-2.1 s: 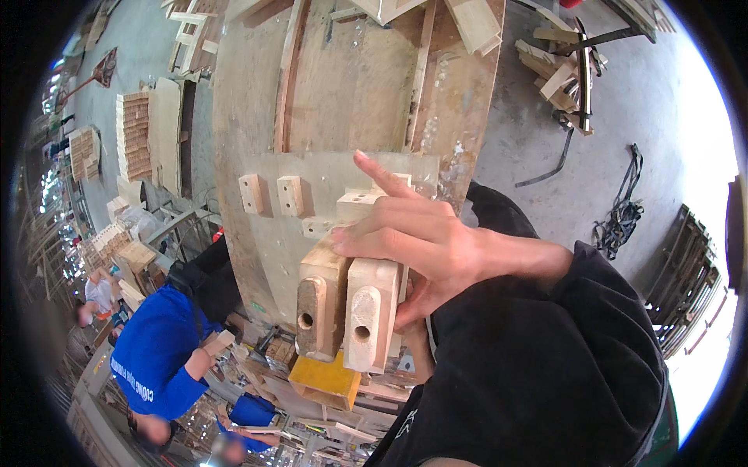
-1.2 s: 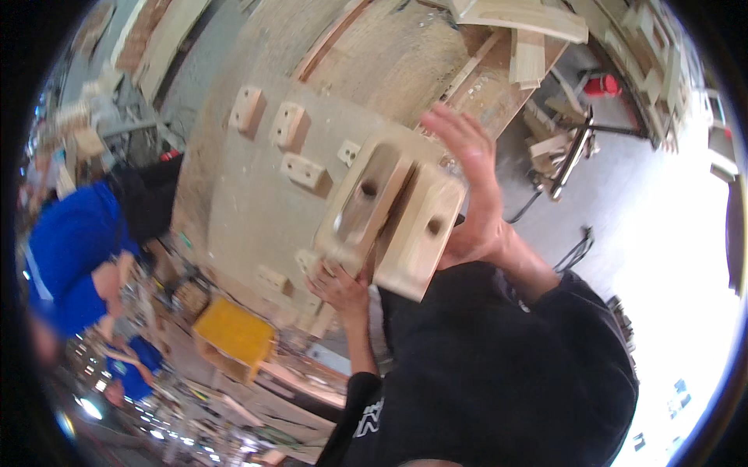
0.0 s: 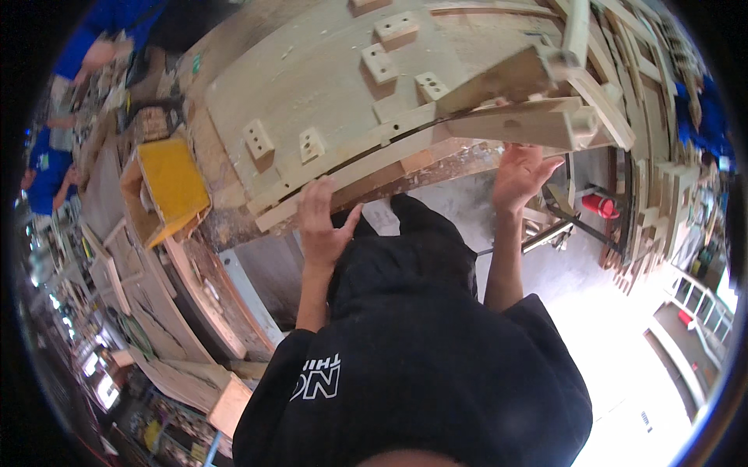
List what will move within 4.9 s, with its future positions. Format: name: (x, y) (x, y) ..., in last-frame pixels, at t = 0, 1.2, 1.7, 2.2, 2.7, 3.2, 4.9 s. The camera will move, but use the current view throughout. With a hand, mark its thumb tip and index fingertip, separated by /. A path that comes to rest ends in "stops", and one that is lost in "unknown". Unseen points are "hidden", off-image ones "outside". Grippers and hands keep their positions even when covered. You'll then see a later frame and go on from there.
L-shaped wooden frame piece: (446, 130) (415, 129) (408, 330) (660, 242) (632, 131) (622, 86) (622, 86)
left hand: (358, 209)/(325, 178) (224, 205)/(211, 148) outside unknown
right hand: (563, 165)/(538, 116) (521, 284)/(448, 219) (498, 330)/(521, 310) (558, 291)/(601, 242) (619, 154)/(606, 127) (576, 135)/(571, 139) (534, 177)/(531, 186)

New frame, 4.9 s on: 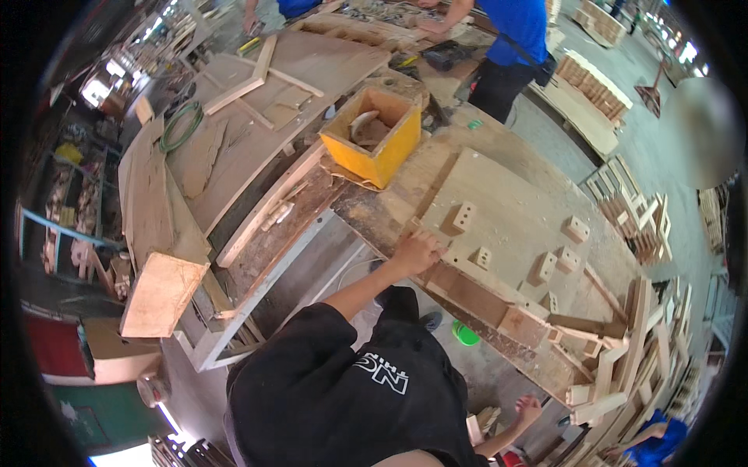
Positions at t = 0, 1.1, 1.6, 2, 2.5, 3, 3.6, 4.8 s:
L-shaped wooden frame piece: (257, 79) hidden hidden hidden (406, 73) (541, 328) (523, 315) (525, 301)
left hand: (438, 254)/(431, 247) (221, 205)/(208, 205) (222, 200)/(212, 203) (222, 203)/(208, 205) (298, 129)/(272, 90) (461, 303)/(464, 281) (464, 290)/(481, 260) (461, 294)/(480, 262)
right hand: (530, 392)/(522, 396) (245, 107)/(249, 99) unknown

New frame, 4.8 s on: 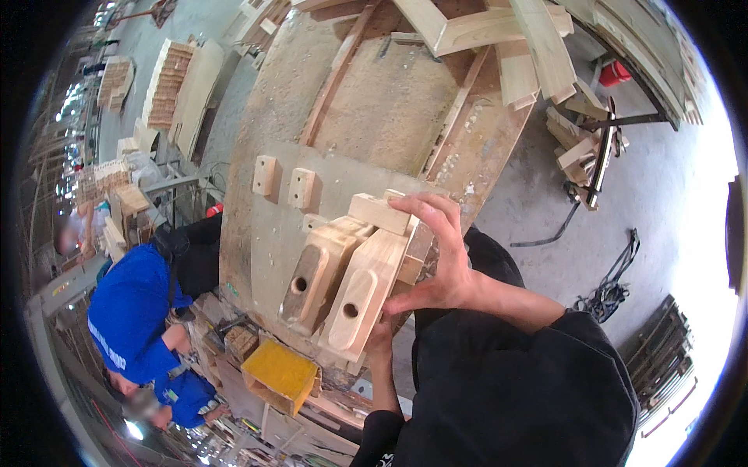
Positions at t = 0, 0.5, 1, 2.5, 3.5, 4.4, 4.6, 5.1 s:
L-shaped wooden frame piece: (370, 278) (417, 206) (406, 220) (435, 223) (392, 404) (476, 69) (456, 59) (447, 19)
left hand: (391, 303)/(348, 302) (393, 291)/(352, 290) (395, 289)/(352, 289) (407, 310)/(374, 302) (160, 419)/(136, 459) (381, 297)/(347, 294) (378, 300)/(344, 298) (379, 289)/(344, 288)
right hand: (380, 300)/(413, 204) (362, 270)/(387, 181) (368, 242)/(418, 155) (535, 218)/(479, 248) (463, 450)/(413, 444) (556, 127)/(567, 74) (523, 92)/(521, 40) (491, 19)/outside

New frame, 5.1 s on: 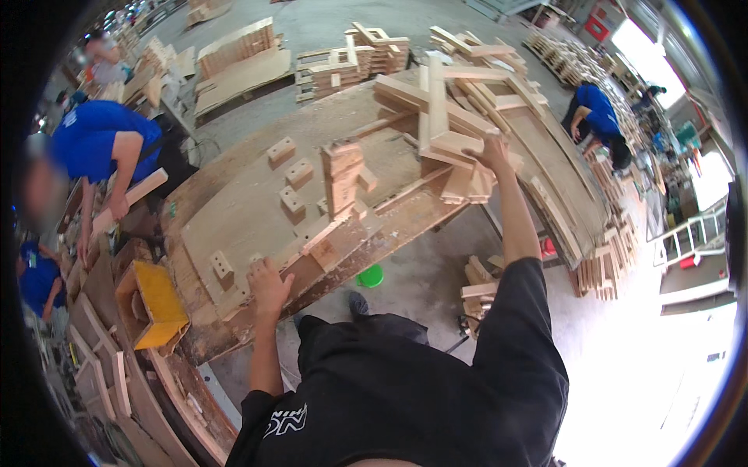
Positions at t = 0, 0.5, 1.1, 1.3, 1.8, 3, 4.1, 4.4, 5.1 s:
L-shaped wooden frame piece: (117, 351) (117, 351) (117, 351) (117, 351) (120, 339) (336, 250) (293, 232) (279, 239) (280, 242)
left hand: (290, 276)/(266, 258) (297, 276)/(274, 256) (268, 308)/(254, 297) (224, 342)/(216, 339) (205, 391)/(202, 391) (284, 312)/(269, 301) (291, 286)/(264, 259) (287, 290)/(263, 271) (287, 293)/(260, 270)
right hand: (458, 148)/(475, 128) (372, 119)/(379, 80) (110, 274)/(97, 252) (102, 336)/(88, 329) (128, 381)/(115, 370) (332, 264)/(353, 210) (328, 224)/(393, 181) (309, 219)/(367, 171) (317, 210)/(352, 171)

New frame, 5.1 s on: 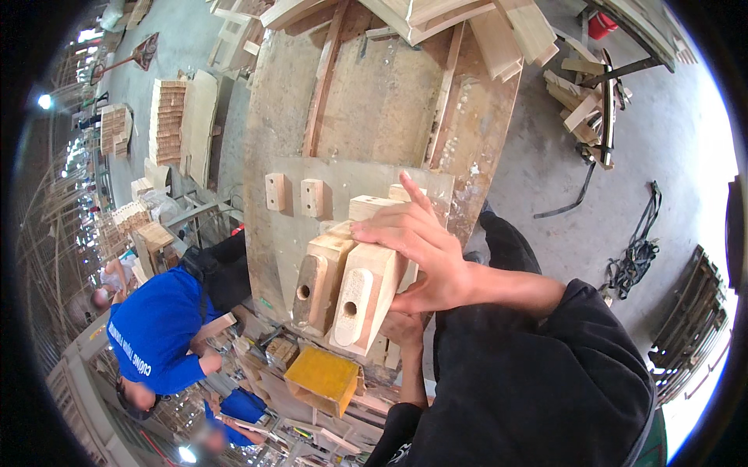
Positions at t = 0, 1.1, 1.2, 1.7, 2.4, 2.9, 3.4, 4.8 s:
L-shaped wooden frame piece: (369, 286) (435, 193) (429, 202) (432, 215) (387, 289) (345, 428) (369, 42) (394, 14)
left hand: (415, 295)/(376, 297) (411, 334)/(397, 347) (412, 333)/(402, 343) (417, 336)/(395, 342) (379, 392)/(347, 376) (167, 422)/(149, 438) (318, 342)/(284, 339) (401, 303)/(377, 297)
right hand: (373, 294)/(360, 232) (414, 221)/(412, 171) (416, 208)/(420, 163) (486, 158)/(446, 155) (499, 350)/(440, 283) (425, 442)/outside (648, 201)/(624, 302) (393, 88)/(381, 42)

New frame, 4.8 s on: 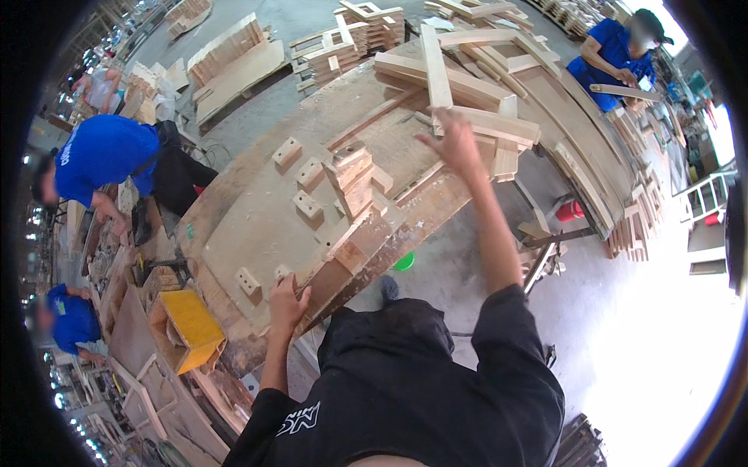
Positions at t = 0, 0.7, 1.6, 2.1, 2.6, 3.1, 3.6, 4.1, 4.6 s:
L-shaped wooden frame piece: (140, 391) (140, 391) (140, 391) (144, 386) (122, 371) (245, 270) (321, 272) (323, 253) (317, 256)
left hand: (310, 290)/(293, 274) (304, 332)/(301, 334) (228, 448)/(226, 459) (226, 440)/(228, 454) (154, 388)/(133, 394) (312, 346)/(286, 328) (325, 316)/(306, 302) (318, 300)/(290, 271) (328, 292)/(298, 261)
right hand: (418, 140)/(431, 116) (323, 292)/(320, 286) (165, 414)/(151, 409) (163, 417)/(152, 405) unknown

